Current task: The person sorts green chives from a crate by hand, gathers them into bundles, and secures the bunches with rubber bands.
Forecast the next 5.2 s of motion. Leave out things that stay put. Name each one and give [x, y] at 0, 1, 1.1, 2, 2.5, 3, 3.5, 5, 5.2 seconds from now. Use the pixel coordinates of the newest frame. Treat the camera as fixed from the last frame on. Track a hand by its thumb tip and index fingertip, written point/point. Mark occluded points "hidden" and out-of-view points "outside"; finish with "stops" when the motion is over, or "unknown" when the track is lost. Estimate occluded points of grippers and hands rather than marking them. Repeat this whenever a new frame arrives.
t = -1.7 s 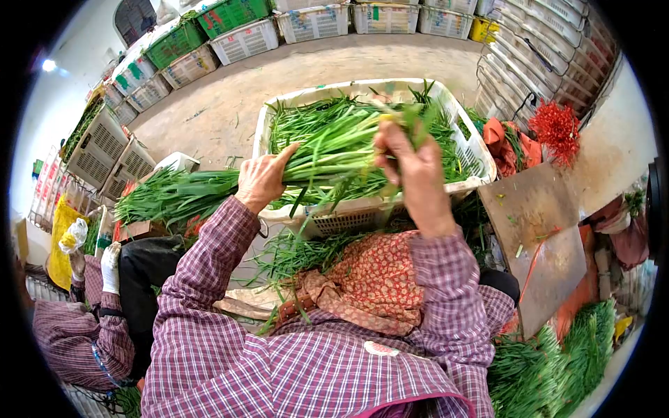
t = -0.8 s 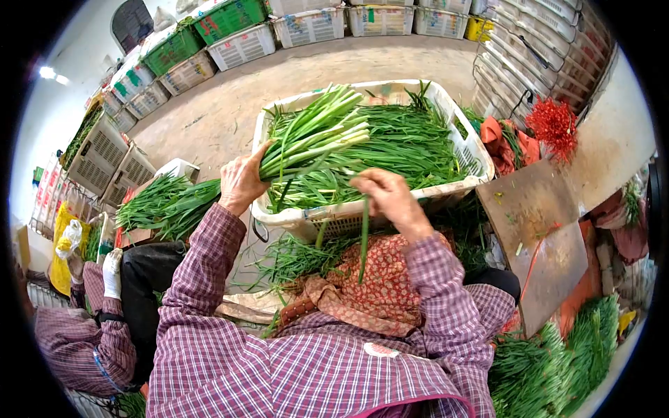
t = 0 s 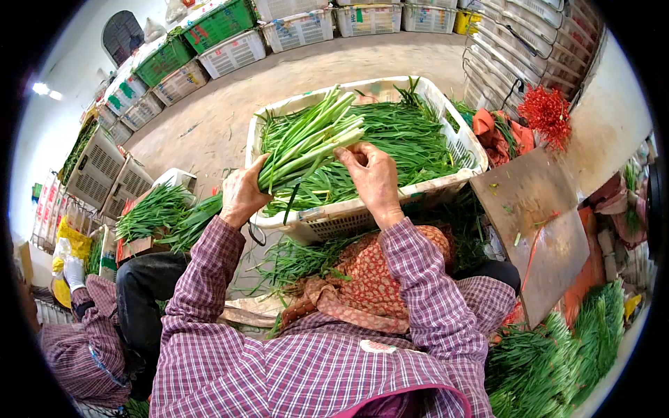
bunch of green chives: [270, 172] [246, 184] [251, 188] [265, 194] [264, 197] [269, 207] [251, 209] [248, 213] [243, 210]
left hand: [274, 190]/[265, 155] [264, 182]/[272, 148] [267, 183]/[282, 150] [264, 231]/[272, 210] [267, 235]/[272, 221] [263, 248]/[272, 235] [247, 246]/[261, 235] [255, 247]/[259, 224] [254, 233]/[257, 218]
right hand: [337, 152]/[344, 155] [319, 168]/[316, 151] [315, 159]/[303, 143] [375, 155]/[370, 152] [355, 142]/[352, 131] [389, 107]/[395, 112] [326, 189]/[327, 185] [448, 96]/[446, 102] [372, 177]/[380, 161]

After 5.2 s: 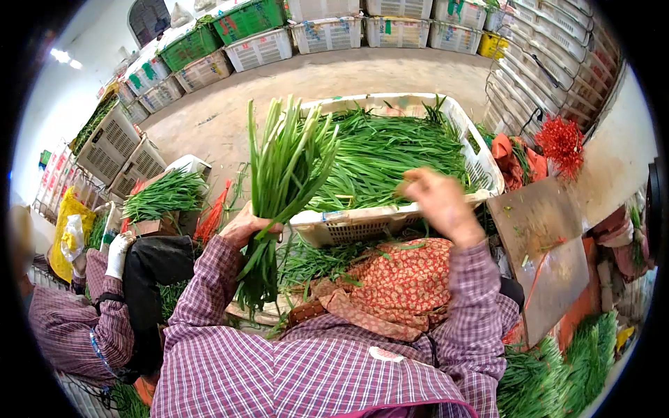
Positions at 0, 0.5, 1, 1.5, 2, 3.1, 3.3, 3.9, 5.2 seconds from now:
bunch of green chives: [270, 204] [389, 185] [409, 207] [382, 240] [407, 241] [410, 248] [410, 248] [408, 249] [443, 285]
left hand: [279, 229]/[282, 214] [399, 227]/[374, 146] [316, 125]/[351, 128] [349, 164]/[364, 141] [376, 164]/[389, 153] [384, 157]/[390, 142] [374, 156]/[383, 149] [391, 164]/[389, 154] [295, 153]/[302, 163]
right hand: [406, 187]/[413, 173] [392, 162]/[386, 150] [413, 196]/[390, 200] [404, 238]/[413, 182] [407, 163]/[399, 148] [392, 190]/[383, 166] [398, 177]/[389, 160] [399, 174]/[397, 153] [614, 162]/[598, 143]

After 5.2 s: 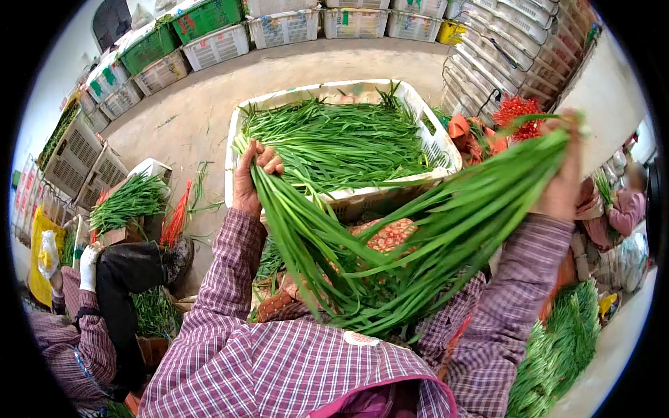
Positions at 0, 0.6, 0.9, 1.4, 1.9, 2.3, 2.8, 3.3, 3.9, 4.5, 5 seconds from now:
bunch of green chives: [402, 256] [311, 252] [308, 248] [306, 200] [306, 155] [292, 159] [272, 196] [315, 188] [272, 208] [241, 205] [255, 220]
left hand: [248, 142]/[255, 151] [246, 165]/[249, 164] [263, 169]/[268, 165] [279, 132]/[280, 127] [137, 53]/[152, 47] [150, 54]/[173, 51] [261, 145]/[266, 128] [200, 121]/[210, 119] [237, 124]/[243, 111] [195, 75]/[233, 49] [201, 98]/[263, 90]
right hand: [571, 126]/[554, 110] [307, 171]/[317, 161] [305, 180]/[314, 171] [285, 118]/[303, 119] [204, 77]/[218, 59] [244, 17]/[243, 17] [271, 39]/[267, 37] [343, 47]/[328, 43] [251, 101]/[246, 89] [204, 57]/[219, 52] [195, 98]/[238, 38]

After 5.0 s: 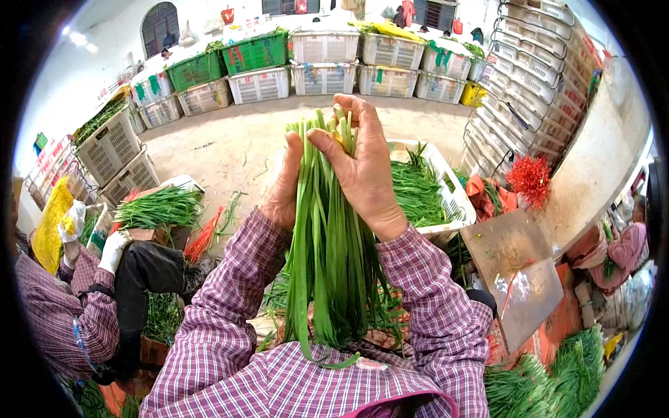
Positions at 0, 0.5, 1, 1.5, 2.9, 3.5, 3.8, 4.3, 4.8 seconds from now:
bunch of green chives: [326, 230] [320, 235] [295, 150] [315, 134] [350, 108] [587, 207] [599, 270] [529, 285] [519, 278]
left hand: [299, 133]/[340, 139] [336, 167]/[352, 152] [300, 49]/[299, 41] [313, 29]/[314, 28] [401, 39]/[398, 17] [634, 202]/[638, 179] [610, 233]/[610, 218] [519, 237]/[516, 237] [324, 211]/[320, 197]
right hand: [309, 133]/[339, 100] [378, 93]/[356, 107] [356, 137]/[357, 117] [316, 217]/[323, 212] [381, 181]/[390, 194] [584, 206]/[615, 194] [593, 274]/[615, 252] [514, 277]/[532, 255] [518, 266]/[536, 240]

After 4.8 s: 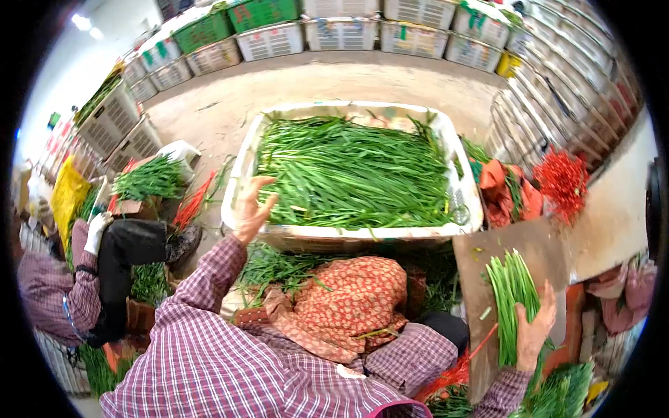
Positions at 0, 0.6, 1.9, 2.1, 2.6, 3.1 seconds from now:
left hand: [275, 197]/[272, 180] [247, 198]/[225, 192] [251, 199]/[227, 186] stops
right hand: [515, 307]/[548, 280] [290, 209]/[290, 204] [276, 171]/[275, 154] [276, 175]/[273, 160] [264, 136]/[266, 128] [270, 102]/[268, 101]

